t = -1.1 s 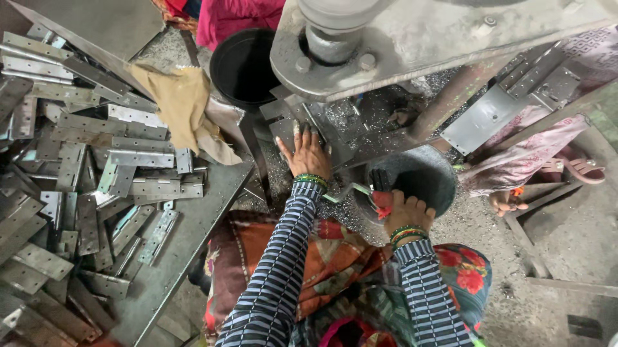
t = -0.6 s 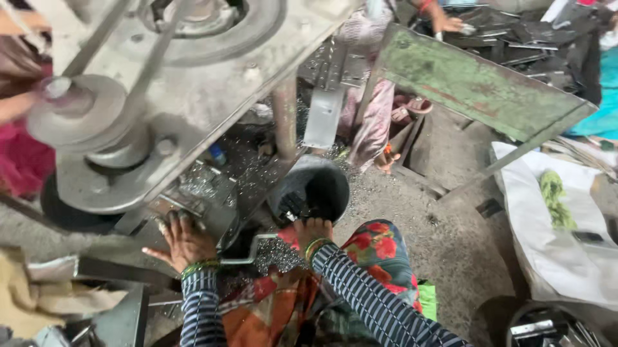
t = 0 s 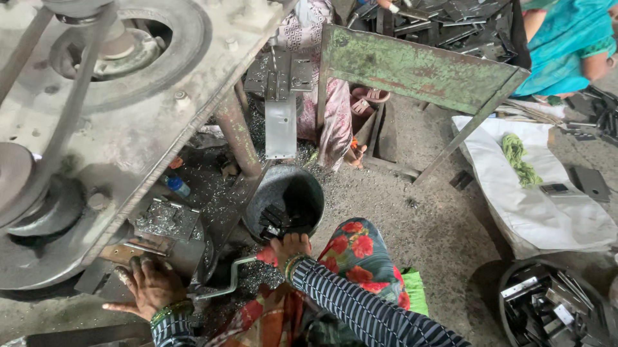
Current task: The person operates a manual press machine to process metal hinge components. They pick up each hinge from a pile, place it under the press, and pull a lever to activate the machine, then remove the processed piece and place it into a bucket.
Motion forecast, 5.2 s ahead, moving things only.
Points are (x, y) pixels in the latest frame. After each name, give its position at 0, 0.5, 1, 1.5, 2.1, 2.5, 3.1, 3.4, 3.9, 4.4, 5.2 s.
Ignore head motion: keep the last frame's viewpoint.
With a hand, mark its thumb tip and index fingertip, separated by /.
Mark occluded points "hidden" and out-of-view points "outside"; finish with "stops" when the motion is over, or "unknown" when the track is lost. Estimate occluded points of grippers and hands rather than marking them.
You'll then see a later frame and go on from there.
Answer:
metal crank lever with red grip: (253, 258) (255, 261) (253, 256) (246, 250) (253, 247) (257, 245) (261, 246) (259, 250) (254, 255) stops
steel hinge: (150, 244) (138, 249) (139, 254) (111, 251) (92, 246) hidden hidden hidden hidden hidden hidden
steel hinge: outside outside outside outside outside outside outside outside outside (186, 257) (179, 243)
left hand: (162, 258)/(151, 255) (149, 261)/(134, 258) (180, 277)/(154, 261) (167, 261)/(148, 260) (159, 249)/(134, 241) outside outside outside outside (165, 256)/(145, 264) (204, 256)/(164, 252)
right hand: (280, 259)/(275, 243) (288, 262)/(276, 242) (282, 254)/(271, 238) (278, 252)/(265, 229) (287, 252)/(273, 229) (288, 253)/(277, 232) (289, 254)/(276, 232) (288, 258)/(276, 234) (283, 263)/(271, 236) stops

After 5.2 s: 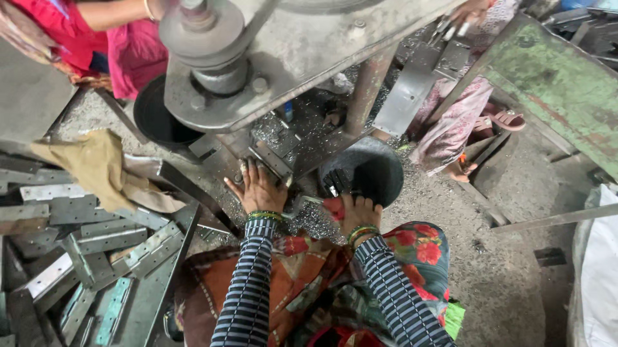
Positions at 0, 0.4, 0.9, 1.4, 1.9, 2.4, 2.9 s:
steel hinge: (271, 161) (272, 164) (264, 158) (257, 151) (248, 141) (237, 139) (240, 144)
left hand: (286, 182)/(258, 162) (291, 187)/(259, 166) (280, 180)/(256, 165) (272, 177)/(250, 161) (267, 162)/(245, 149) (249, 161)/(235, 144) (244, 156)/(233, 138)

